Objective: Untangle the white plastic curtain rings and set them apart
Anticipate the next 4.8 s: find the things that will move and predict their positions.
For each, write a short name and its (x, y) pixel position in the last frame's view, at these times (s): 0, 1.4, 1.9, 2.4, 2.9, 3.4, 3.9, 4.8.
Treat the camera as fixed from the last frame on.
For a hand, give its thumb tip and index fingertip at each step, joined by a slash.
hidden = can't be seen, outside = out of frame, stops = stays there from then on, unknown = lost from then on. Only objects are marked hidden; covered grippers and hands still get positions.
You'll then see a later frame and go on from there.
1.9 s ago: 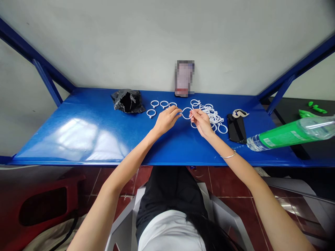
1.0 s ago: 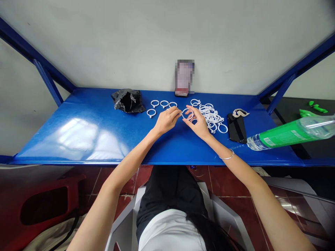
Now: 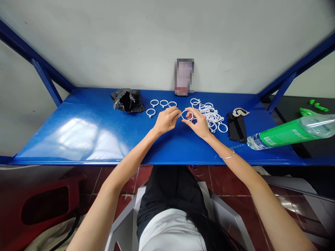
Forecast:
left hand: (179, 114)/(181, 115) (180, 115)/(180, 117) (180, 115)/(180, 118) (182, 115)/(179, 117) (184, 118)/(183, 113) (185, 119)/(185, 110) stops
right hand: (182, 119)/(182, 110) (182, 118)/(183, 108) (182, 119)/(183, 108) (185, 117)/(183, 109) (186, 116)/(182, 113) (185, 116)/(185, 115) (187, 115)/(187, 112) (187, 114)/(187, 114)

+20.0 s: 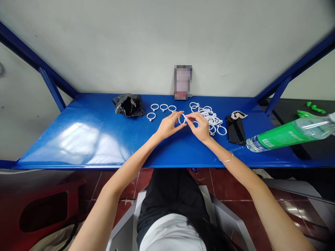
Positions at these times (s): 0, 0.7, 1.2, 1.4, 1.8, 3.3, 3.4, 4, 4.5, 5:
left hand: (186, 124)/(184, 113) (187, 127)/(190, 115) (186, 130)/(192, 119) (186, 130)/(192, 118) (187, 127)/(192, 118) (181, 121)/(183, 120) stops
right hand: (187, 119)/(185, 118) (179, 129)/(181, 114) (181, 130)/(180, 117) (181, 130)/(181, 117) (182, 128)/(182, 117) (184, 126)/(181, 116) (184, 126)/(181, 116) (184, 125)/(181, 115) (183, 124)/(181, 111) (183, 123)/(178, 116)

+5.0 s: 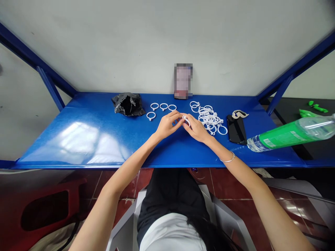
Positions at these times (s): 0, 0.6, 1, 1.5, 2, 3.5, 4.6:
white plastic curtain ring: (186, 121) (181, 123) (180, 120) (181, 117) (181, 117) (182, 118) (186, 121)
left hand: (184, 119)/(184, 120) (185, 119)/(184, 120) (186, 120)/(185, 115) (185, 122)/(184, 110) (184, 122)/(184, 112) (185, 122)/(184, 111) (190, 126)/(188, 116)
right hand: (183, 123)/(178, 115) (185, 120)/(182, 117) (186, 117)/(185, 117) (188, 116)/(188, 116) (188, 117)/(186, 116) (188, 119)/(186, 116) (186, 121)/(183, 119)

